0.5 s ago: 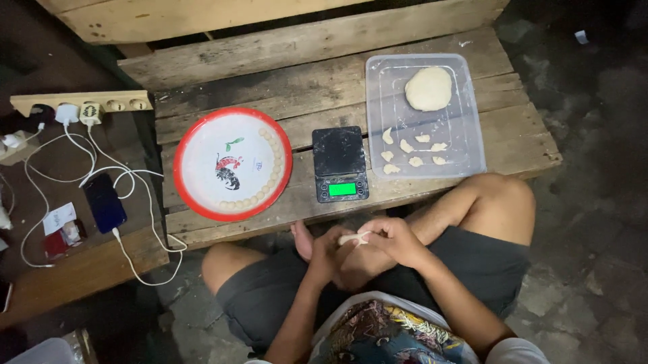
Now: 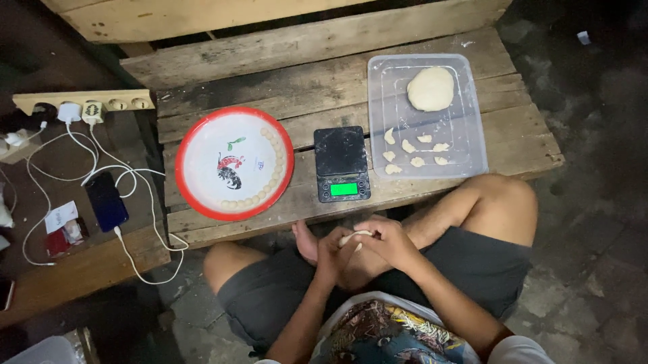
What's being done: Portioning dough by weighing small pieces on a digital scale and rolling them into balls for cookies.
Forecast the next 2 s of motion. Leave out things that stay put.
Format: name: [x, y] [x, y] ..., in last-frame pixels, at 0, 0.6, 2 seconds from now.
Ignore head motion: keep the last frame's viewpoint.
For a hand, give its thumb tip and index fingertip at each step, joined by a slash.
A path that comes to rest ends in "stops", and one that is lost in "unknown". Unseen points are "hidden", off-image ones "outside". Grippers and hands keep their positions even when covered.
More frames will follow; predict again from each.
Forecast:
small piece of dough: [362, 234] [381, 200] [351, 162]
left hand: [362, 238]/[357, 240] [333, 226]/[335, 231] [334, 220]/[343, 218]
right hand: [357, 240]/[356, 230] [389, 200]/[384, 188] [339, 243]/[337, 219]

